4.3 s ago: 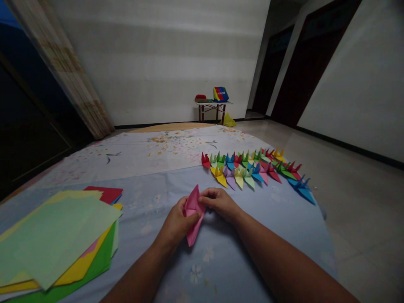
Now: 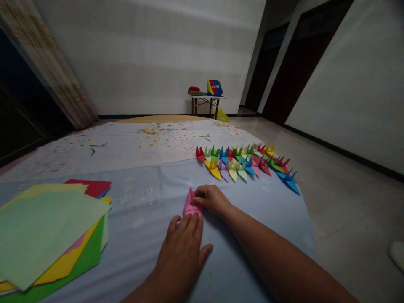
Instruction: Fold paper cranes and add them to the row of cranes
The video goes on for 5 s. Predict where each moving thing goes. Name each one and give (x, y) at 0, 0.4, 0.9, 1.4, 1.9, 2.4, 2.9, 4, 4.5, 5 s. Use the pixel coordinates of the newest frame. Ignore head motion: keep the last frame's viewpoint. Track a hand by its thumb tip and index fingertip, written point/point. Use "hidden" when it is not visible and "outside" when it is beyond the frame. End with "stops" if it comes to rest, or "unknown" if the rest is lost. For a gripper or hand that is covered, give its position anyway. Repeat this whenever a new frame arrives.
left hand: (211, 242)/(205, 219) (213, 245)/(205, 221) (212, 240)/(205, 220) (212, 240)/(205, 221) (212, 241)/(205, 221) (212, 241)/(205, 222) (213, 239)/(204, 218) (209, 252)/(207, 224) (197, 220)/(201, 210) (189, 217)/(189, 213)
right hand: (192, 201)/(193, 200) (192, 201)/(194, 200) (195, 196)/(195, 201) (193, 195)/(194, 199) (193, 191)/(193, 194) (192, 187)/(192, 190) (200, 207)/(203, 198) (198, 202)/(203, 198) (193, 202)/(197, 198) (192, 205)/(197, 198)

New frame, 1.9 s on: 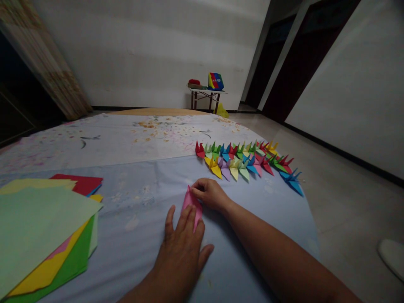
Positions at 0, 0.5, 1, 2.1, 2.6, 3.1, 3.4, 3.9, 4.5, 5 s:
pink origami paper: (192, 210) (192, 209) (193, 210) (193, 211) (194, 212) (194, 215) stops
left hand: (212, 244)/(204, 222) (211, 244)/(204, 224) (213, 243)/(204, 219) (209, 257)/(206, 227) (196, 223)/(200, 212) (188, 219)/(187, 215) (192, 223)/(193, 217) (187, 232)/(193, 220) (188, 236)/(197, 220) (189, 238)/(197, 221)
right hand: (192, 190)/(192, 193) (191, 185)/(191, 189) (200, 208)/(203, 198) (197, 202)/(202, 198) (192, 202)/(196, 197) (191, 205)/(195, 198) (192, 205)/(195, 196) (191, 206)/(196, 200) (192, 205)/(195, 201) (198, 210)/(194, 203)

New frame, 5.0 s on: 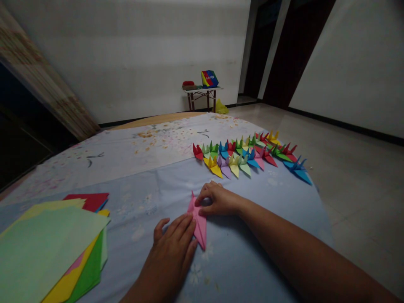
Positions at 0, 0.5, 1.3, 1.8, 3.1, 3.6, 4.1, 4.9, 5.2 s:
right hand: (200, 213)/(196, 206) (198, 213)/(193, 205) (197, 201)/(191, 197) (199, 198)/(194, 193) (195, 225)/(188, 211) (192, 204)/(187, 196) (201, 211)/(195, 201) (207, 222)/(201, 215) (205, 246)/(199, 239)

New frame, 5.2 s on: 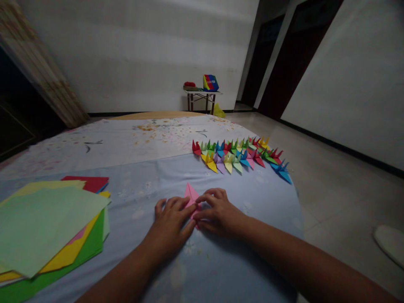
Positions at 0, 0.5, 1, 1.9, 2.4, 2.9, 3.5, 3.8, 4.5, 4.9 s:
pink origami paper: (193, 205) (193, 207) (193, 206) (189, 207) (175, 204) (189, 203) (187, 209) (186, 208) (185, 207) (181, 195)
left hand: (194, 220)/(200, 207) (193, 236)/(198, 206) (199, 245)/(199, 207) (189, 212)/(187, 205) (178, 197)/(173, 186) (180, 202)/(179, 191) (182, 206)/(184, 200) (181, 202)/(182, 199) (179, 202)/(180, 197) (181, 192)/(176, 185)
right hand: (198, 225)/(194, 220) (208, 246)/(198, 237) (207, 242)/(198, 229) (195, 195)/(197, 199) (193, 191)/(188, 178) (194, 191)/(189, 181) (186, 203)/(191, 197) (190, 205)/(187, 198) (189, 203)/(192, 204) (193, 194)/(187, 189)

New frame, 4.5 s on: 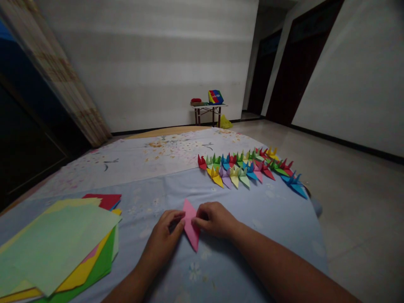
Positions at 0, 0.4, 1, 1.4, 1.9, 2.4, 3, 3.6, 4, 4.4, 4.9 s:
pink origami paper: (191, 225) (187, 213) (191, 209) (192, 210) (193, 210) (194, 211) (189, 208) (192, 206) (195, 206) (195, 209) (188, 209)
left hand: (185, 220)/(186, 214) (186, 210)/(182, 202) (188, 213)/(188, 198) (190, 208)/(190, 202) (190, 208)/(192, 206) (191, 209)/(192, 203) (188, 209)/(189, 199) (188, 208)/(190, 198) (190, 206)/(190, 198) (197, 211)/(195, 204) (188, 204)/(189, 207)
right hand: (195, 221)/(198, 222) (198, 211)/(193, 206) (200, 210)/(195, 201) (199, 209)/(198, 205) (201, 208)/(197, 205) (200, 207)/(198, 204) (205, 214)/(197, 212) (204, 211)/(201, 209) (206, 211)/(204, 211) (205, 198)/(205, 200) (196, 194)/(196, 195)

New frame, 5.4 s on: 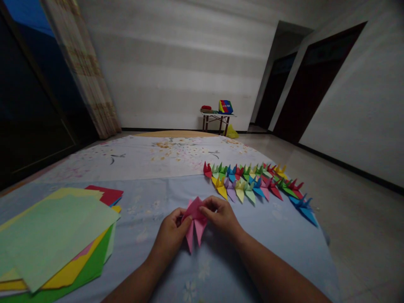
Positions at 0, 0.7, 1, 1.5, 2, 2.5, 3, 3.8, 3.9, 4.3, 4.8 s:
pink origami paper: (195, 221) (190, 217) (187, 219) (186, 219) (188, 222) (196, 223) (194, 222) (191, 222) (192, 223) (191, 225) (194, 226)
left hand: (195, 216)/(195, 218) (191, 217)/(190, 210) (191, 211)/(187, 209) (191, 210)/(189, 206) (194, 212)/(193, 209) (196, 219)/(196, 207) (193, 213)/(195, 218) (192, 212)/(194, 214) (194, 213)/(195, 212) (201, 222)/(197, 213) (201, 226)/(200, 214)
right hand: (200, 208)/(202, 210) (201, 211)/(197, 212) (197, 216)/(196, 219) (199, 212)/(195, 214) (197, 216)/(197, 213) (202, 208)/(201, 206) (202, 206)/(201, 205) (198, 213)/(196, 209) (198, 214)/(197, 212) (197, 216)/(200, 215) (202, 211)/(200, 214)

